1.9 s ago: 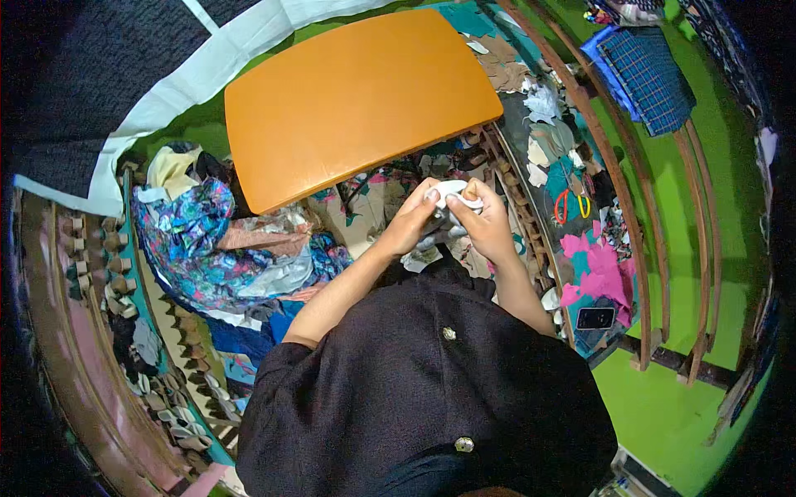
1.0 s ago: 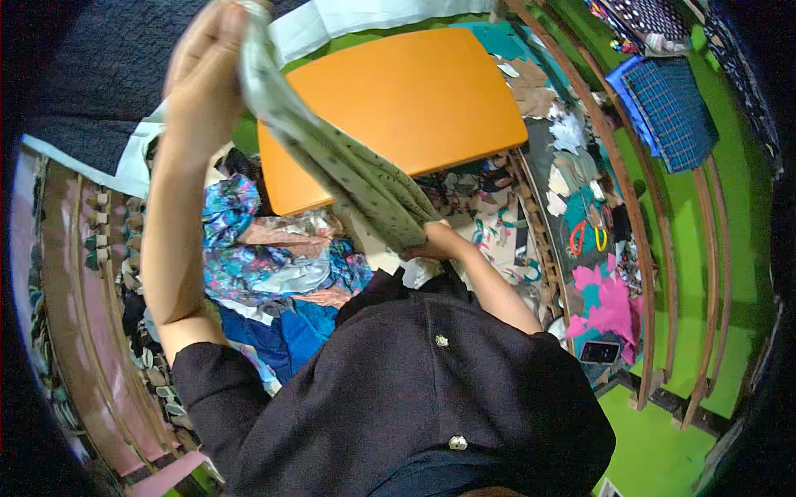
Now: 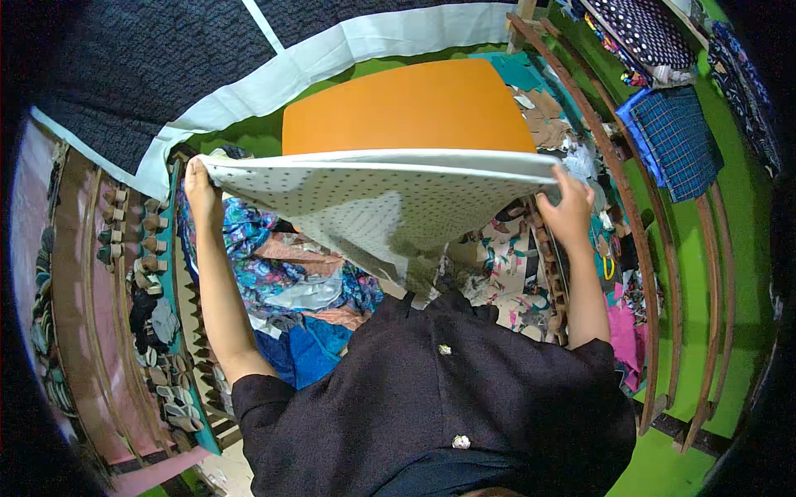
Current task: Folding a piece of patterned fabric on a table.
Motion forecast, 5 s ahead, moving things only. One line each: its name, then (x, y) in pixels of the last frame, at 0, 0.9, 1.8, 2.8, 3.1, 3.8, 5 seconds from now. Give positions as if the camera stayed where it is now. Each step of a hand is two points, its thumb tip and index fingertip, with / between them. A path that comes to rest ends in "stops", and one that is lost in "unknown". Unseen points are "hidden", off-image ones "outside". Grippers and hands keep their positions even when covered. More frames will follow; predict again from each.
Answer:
white dotted fabric: (386, 209) (384, 240) (390, 260) (409, 210) (411, 207) (391, 116) (393, 161)
left hand: (196, 159)/(209, 154) (232, 211)/(232, 199) (272, 238)/(264, 214) (271, 171)/(271, 170) (290, 180)/(325, 178) (283, 61)/(287, 32) (364, 140)/(358, 128)
right hand: (544, 197)/(559, 166) (560, 240)/(570, 230) (518, 298)/(525, 291) (586, 162)/(554, 162) (509, 208)/(506, 152) (511, 11)/outside (425, 140)/(429, 117)

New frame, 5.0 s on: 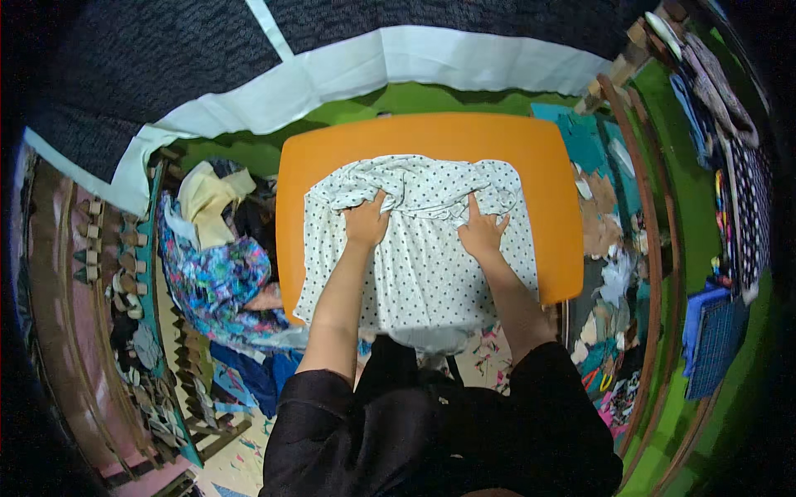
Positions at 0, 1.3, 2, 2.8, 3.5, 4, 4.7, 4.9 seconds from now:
white dotted fabric: (420, 248) (413, 198) (415, 221) (416, 230) (420, 233) (409, 237) (436, 235) (432, 241)
left hand: (387, 211)/(381, 191) (373, 125)/(356, 109) (320, 275)/(310, 268) (376, 315)/(367, 313) (372, 325)/(367, 327) (346, 320)/(342, 317) (390, 311)/(377, 308) (366, 309)/(365, 312)
right hand: (463, 229)/(475, 197) (474, 116)/(491, 102) (508, 299)/(531, 285) (514, 302)/(510, 310) (525, 311)/(537, 300) (496, 305)/(520, 292) (460, 296)/(458, 290) (463, 292)/(460, 287)

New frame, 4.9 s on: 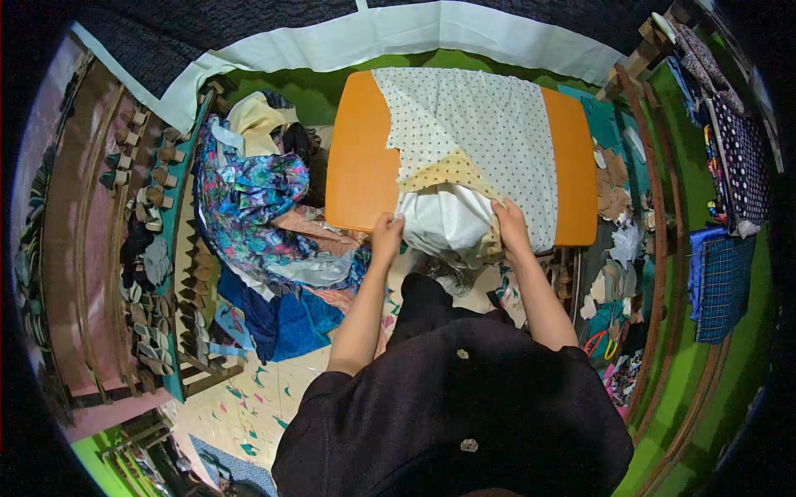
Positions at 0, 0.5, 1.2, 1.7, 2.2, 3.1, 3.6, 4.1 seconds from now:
white dotted fabric: (470, 159) (442, 161) (448, 163) (460, 168) (463, 161) stops
left hand: (400, 218)/(398, 223) (323, 204)/(327, 207) (341, 188)/(350, 194) (341, 199)/(341, 211) (367, 209)/(353, 213) (360, 194)/(346, 191) (396, 167)/(395, 159) (379, 177)/(367, 169)
right hand: (493, 203)/(489, 205) (448, 174)/(435, 183) (535, 241)/(544, 249) (557, 242)/(554, 253) (556, 231)/(554, 236) (561, 207)/(563, 209) (554, 194)/(556, 195) (564, 170)/(568, 174)

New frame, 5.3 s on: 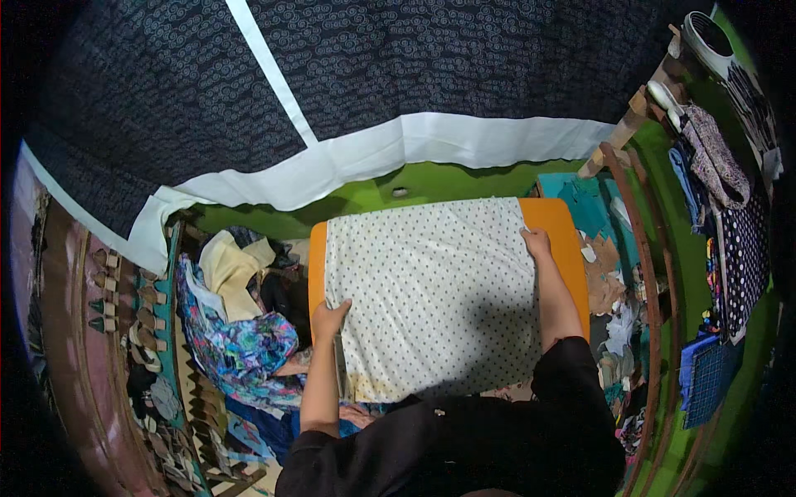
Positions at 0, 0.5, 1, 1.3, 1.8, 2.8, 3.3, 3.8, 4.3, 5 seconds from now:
white dotted fabric: (433, 298) (430, 295) (431, 298) (437, 299) (442, 303) (440, 319) (446, 334) (460, 312) (448, 309) (447, 316)
left hand: (345, 299)/(335, 298) (344, 300)/(335, 301) (346, 307)/(336, 304) (352, 306)/(336, 303) (348, 380)/(342, 380) (353, 393)/(342, 387) (349, 386)/(351, 375) (233, 200)/(247, 190) (324, 225)/(332, 232) (347, 348)/(339, 345)
right hand: (526, 228)/(531, 234) (512, 206)/(517, 196) (536, 200)/(542, 202) (538, 251)/(546, 246) (534, 375)/(549, 363) (529, 392)/(533, 389) (590, 346)/(583, 338) (665, 170)/(652, 159) (578, 211)/(573, 210) (562, 321)/(558, 323)

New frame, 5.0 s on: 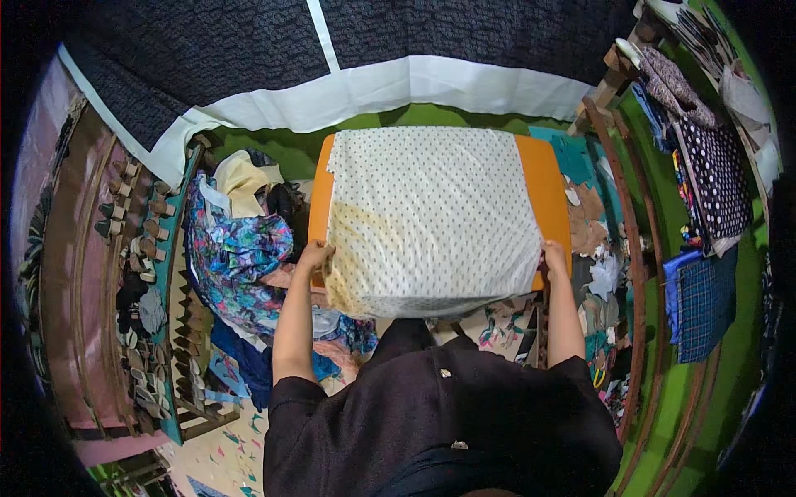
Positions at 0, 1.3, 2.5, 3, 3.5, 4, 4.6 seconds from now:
white dotted fabric: (430, 221) (420, 189) (424, 257) (423, 238) (420, 194) (419, 181) (422, 195)
left hand: (335, 247)/(328, 248) (312, 190)/(317, 187) (357, 303)/(353, 294) (364, 262)/(358, 248) (369, 179)/(362, 171) (372, 144)/(362, 145) (372, 143)/(363, 143)
right hand: (541, 245)/(538, 247) (534, 202)/(536, 197) (503, 289)/(512, 279) (487, 253)/(497, 250) (481, 168)/(491, 168) (477, 144)/(486, 139) (480, 148)/(488, 143)

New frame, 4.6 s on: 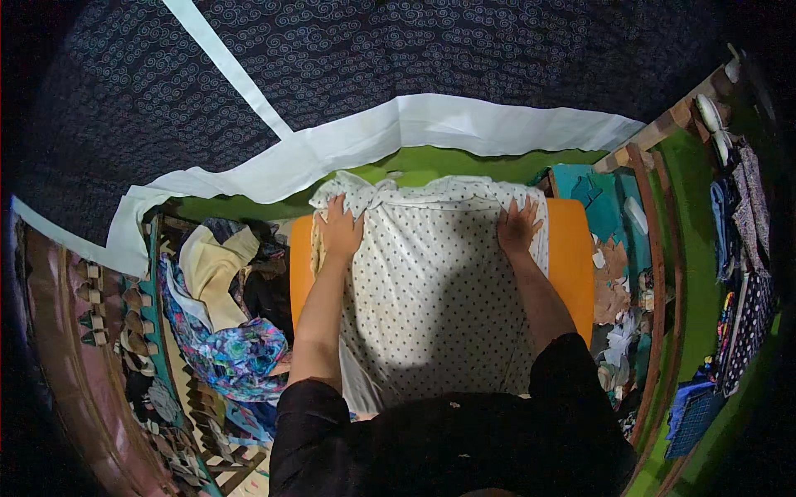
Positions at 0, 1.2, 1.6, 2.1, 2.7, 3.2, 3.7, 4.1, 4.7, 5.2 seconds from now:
white dotted fabric: (433, 286) (435, 302) (436, 298) (434, 283) (438, 292) (432, 323) (437, 345) (434, 355) (422, 375) (436, 373)
left hand: (362, 218)/(351, 214) (383, 371)/(375, 359) (388, 327)/(379, 312) (380, 250)/(372, 233) (292, 182)/(295, 167) (356, 383)/(342, 374) (348, 396)/(346, 381) (332, 389)/(330, 379) (330, 409)/(324, 406) (340, 412)/(329, 398)
right hand: (503, 212)/(512, 201) (499, 361)/(507, 353) (495, 326)/(502, 317) (497, 252)/(504, 240) (570, 194)/(567, 179) (528, 364)/(533, 348) (521, 371)/(532, 351) (542, 364)/(546, 344) (552, 375)/(559, 363) (565, 361)/(565, 346)

